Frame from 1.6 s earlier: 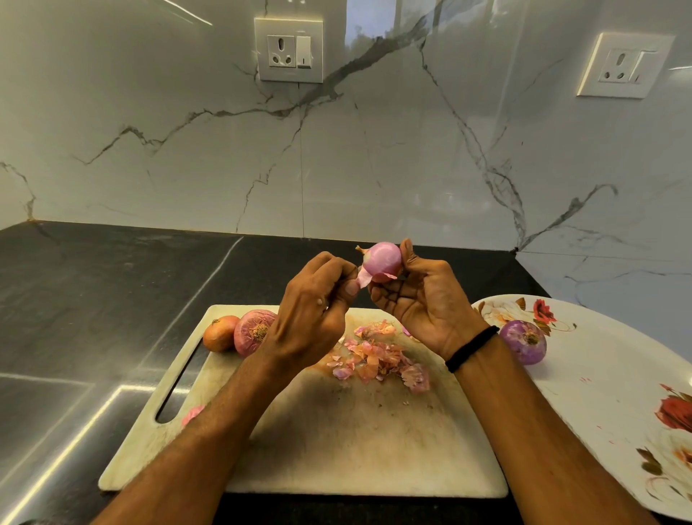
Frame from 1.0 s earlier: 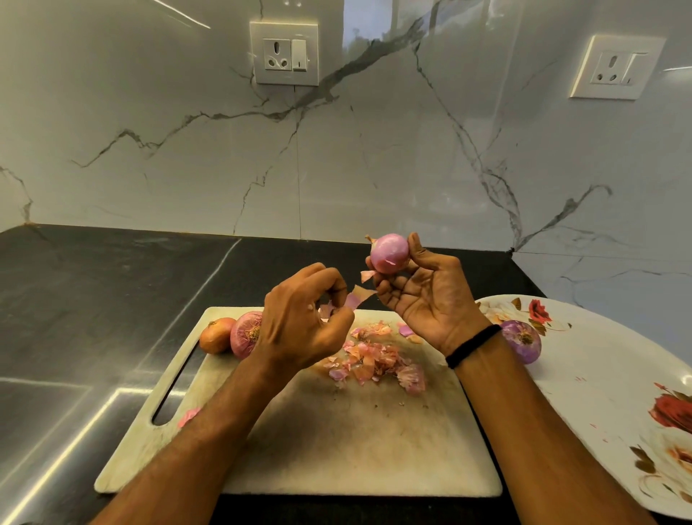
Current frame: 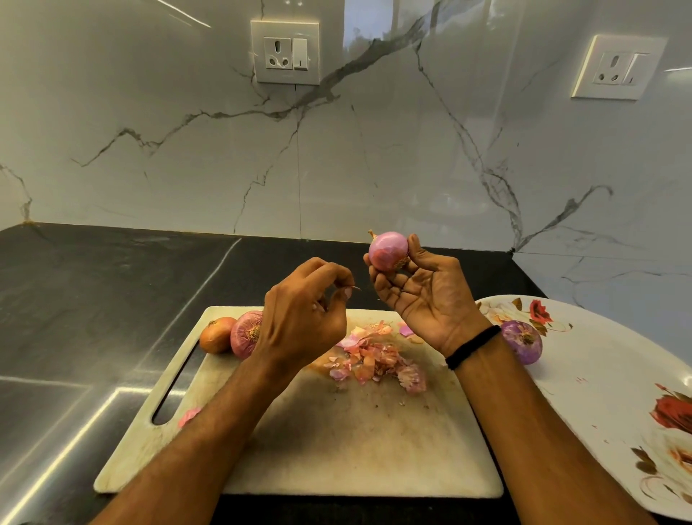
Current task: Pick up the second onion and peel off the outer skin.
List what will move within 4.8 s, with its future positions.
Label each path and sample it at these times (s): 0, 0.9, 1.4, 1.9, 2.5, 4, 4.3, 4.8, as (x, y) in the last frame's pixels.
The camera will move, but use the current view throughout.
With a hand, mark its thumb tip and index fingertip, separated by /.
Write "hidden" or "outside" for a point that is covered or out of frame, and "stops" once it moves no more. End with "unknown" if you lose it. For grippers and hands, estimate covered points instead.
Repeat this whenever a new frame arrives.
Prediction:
small pink-purple onion: (388, 251) (363, 263) (360, 266) (361, 268) (359, 265) (360, 271) (359, 271) (373, 258)
left hand: (347, 289)/(346, 283) (341, 273)/(337, 252) (337, 274)/(337, 264) (336, 273)/(334, 260) (335, 273)/(336, 253) (336, 274)/(341, 260) (336, 274)/(337, 262) (337, 279)/(339, 270)
right hand: (410, 237)/(382, 250) (378, 255)/(359, 253) (379, 256)/(360, 256) (379, 256)/(360, 259) (377, 255)/(360, 257) (374, 258)/(361, 262) (375, 256)/(360, 262) (392, 248)/(372, 254)

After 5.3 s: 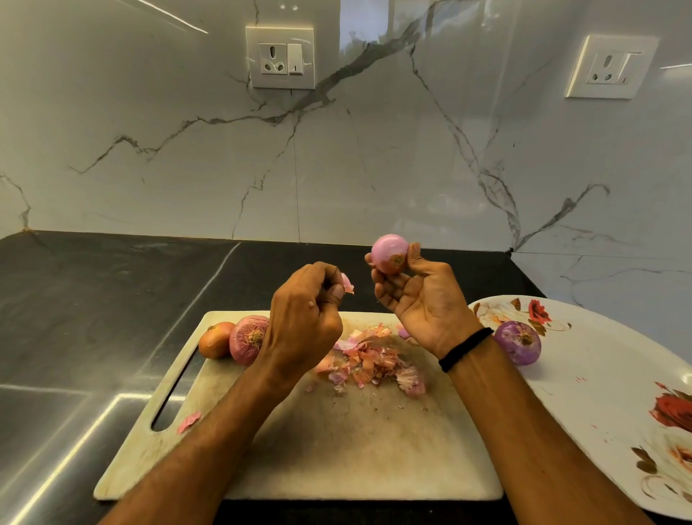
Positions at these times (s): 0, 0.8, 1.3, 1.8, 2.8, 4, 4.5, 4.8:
small pink-purple onion: (389, 253) (373, 269) (341, 264) (344, 268) (341, 265) (337, 264) (340, 270) (345, 275)
left hand: (335, 285)/(340, 286) (347, 280)/(344, 242) (334, 266)/(335, 247) (330, 266)/(337, 251) (329, 267)/(333, 250) (331, 264)/(330, 250) (335, 270)/(333, 255) (336, 271)/(342, 264)
right hand: (411, 245)/(385, 257) (386, 258)/(359, 270) (368, 264)/(373, 252) (333, 290)/(357, 255) (342, 286)/(355, 265) (368, 262)/(366, 256) (360, 264)/(368, 230) (361, 263)/(372, 224)

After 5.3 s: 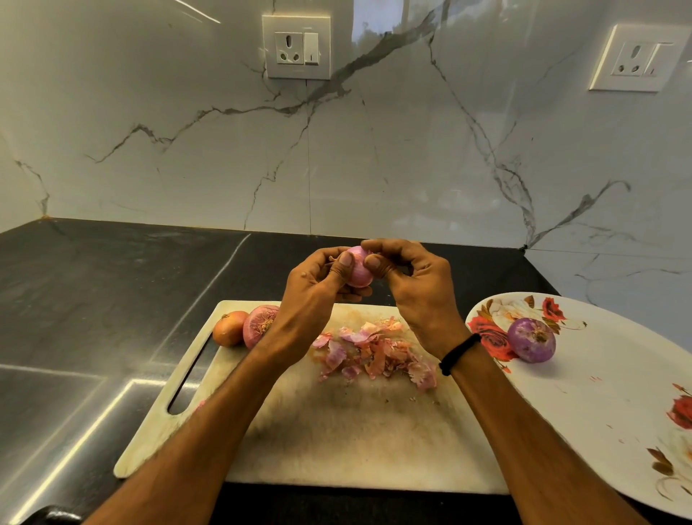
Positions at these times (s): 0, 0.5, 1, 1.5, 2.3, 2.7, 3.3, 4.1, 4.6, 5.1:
small pink-purple onion: (358, 266) (361, 267) (356, 260) (347, 254) (351, 254) (343, 246) (357, 256) stops
left hand: (347, 259)/(354, 254) (356, 263)/(362, 245) (338, 251)/(357, 247) (331, 248)/(349, 240) (344, 251)/(349, 237) (337, 251)/(334, 227) (357, 265)/(349, 231) (353, 268)/(351, 237) (354, 270)/(351, 239) (351, 268)/(347, 235)
right hand: (371, 260)/(368, 243) (376, 254)/(376, 247) (380, 251)/(376, 249) (383, 253)/(384, 227) (392, 254)/(389, 247) (384, 266)/(381, 246) (352, 280)/(371, 242) (360, 277)/(373, 264) (358, 279)/(369, 246) (363, 270)/(372, 252)

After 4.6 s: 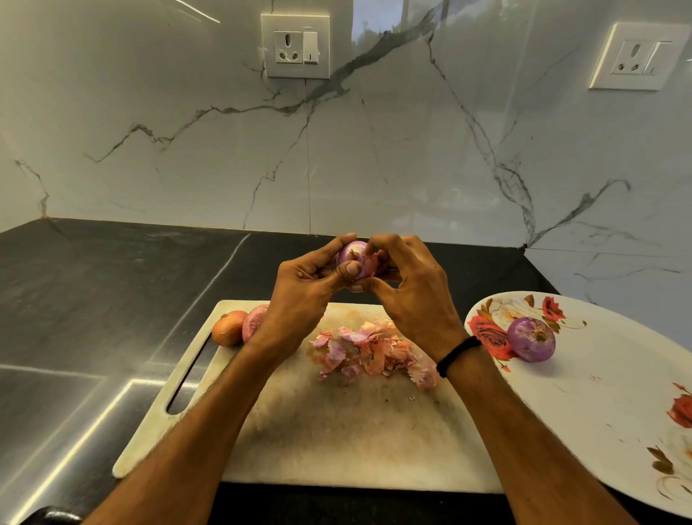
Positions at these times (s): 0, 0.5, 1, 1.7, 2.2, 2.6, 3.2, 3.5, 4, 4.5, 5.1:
large pink piece of onion skin: hidden hidden hidden (373, 258) (390, 257) (400, 256) (392, 267) (352, 314) stops
left hand: (353, 269)/(350, 239) (351, 267)/(347, 234) (353, 267)/(353, 240) (341, 252)/(340, 228) (358, 263)/(348, 239) (344, 254)/(357, 247) (337, 254)/(341, 232) (358, 266)/(354, 239) (360, 265)/(363, 247) (328, 242)/(346, 248) (333, 245)/(354, 267)
right hand: (357, 279)/(368, 245) (362, 270)/(371, 251) (375, 256)/(374, 252) (382, 247)/(382, 241) (381, 254)/(391, 260) (395, 251)/(401, 255) (391, 254)/(389, 248) (382, 247)/(381, 249) (396, 243)/(388, 250) (383, 254)/(390, 239) (348, 284)/(361, 251)

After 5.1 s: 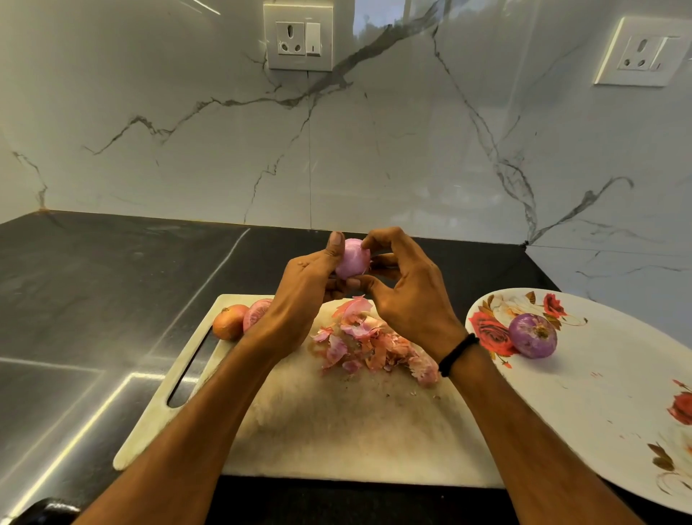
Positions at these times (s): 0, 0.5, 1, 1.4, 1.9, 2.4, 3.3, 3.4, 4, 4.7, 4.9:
small pink-purple onion: (353, 259) (353, 261) (352, 261) (351, 258) (353, 261) (351, 258) (347, 254) (338, 248) (353, 256) (352, 249) (355, 250)
left hand: (336, 239)/(356, 262) (341, 245)/(357, 255) (340, 246)/(357, 255) (338, 244)/(354, 250) (340, 246)/(354, 255) (336, 243)/(354, 250) (328, 236)/(347, 249) (314, 234)/(336, 243) (333, 243)/(353, 246) stops
right hand: (350, 278)/(364, 245) (354, 274)/(365, 255) (355, 273)/(364, 248) (359, 271)/(369, 258) (356, 271)/(364, 245) (359, 268)/(369, 259) (375, 252)/(376, 246) (381, 249)/(378, 244) (364, 258)/(370, 238) (385, 253)/(385, 239) (374, 251)/(377, 235)

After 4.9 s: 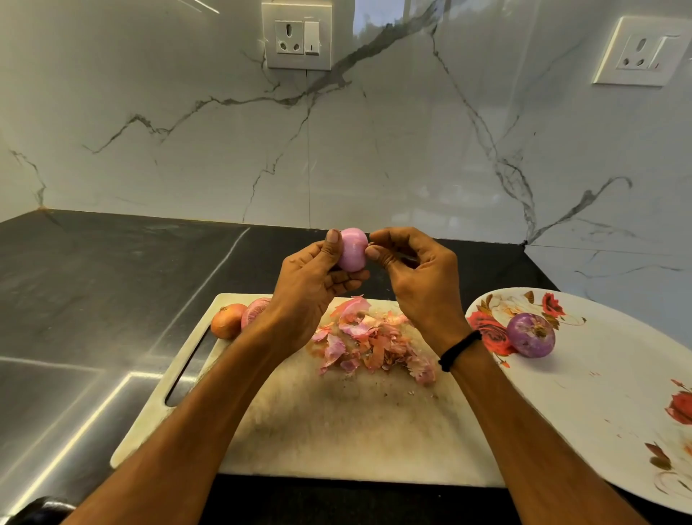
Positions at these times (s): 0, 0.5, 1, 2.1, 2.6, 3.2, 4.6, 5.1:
small pink-purple onion: (353, 249) (353, 256) (353, 260) (361, 260) (356, 254) (366, 258) (350, 243) (354, 248)
left hand: (332, 238)/(351, 242) (344, 244)/(349, 246) (345, 249)/(346, 247) (350, 248)/(358, 258) (331, 240)/(351, 249) (352, 249)/(363, 250) (325, 245)/(341, 239) (324, 237)/(332, 233)
right hand: (372, 251)/(375, 235) (368, 254)/(377, 220) (371, 257)/(378, 226) (382, 247)/(383, 229) (386, 244)/(387, 232) (388, 243)/(387, 244) (362, 252)/(368, 235) (342, 272)/(361, 229)

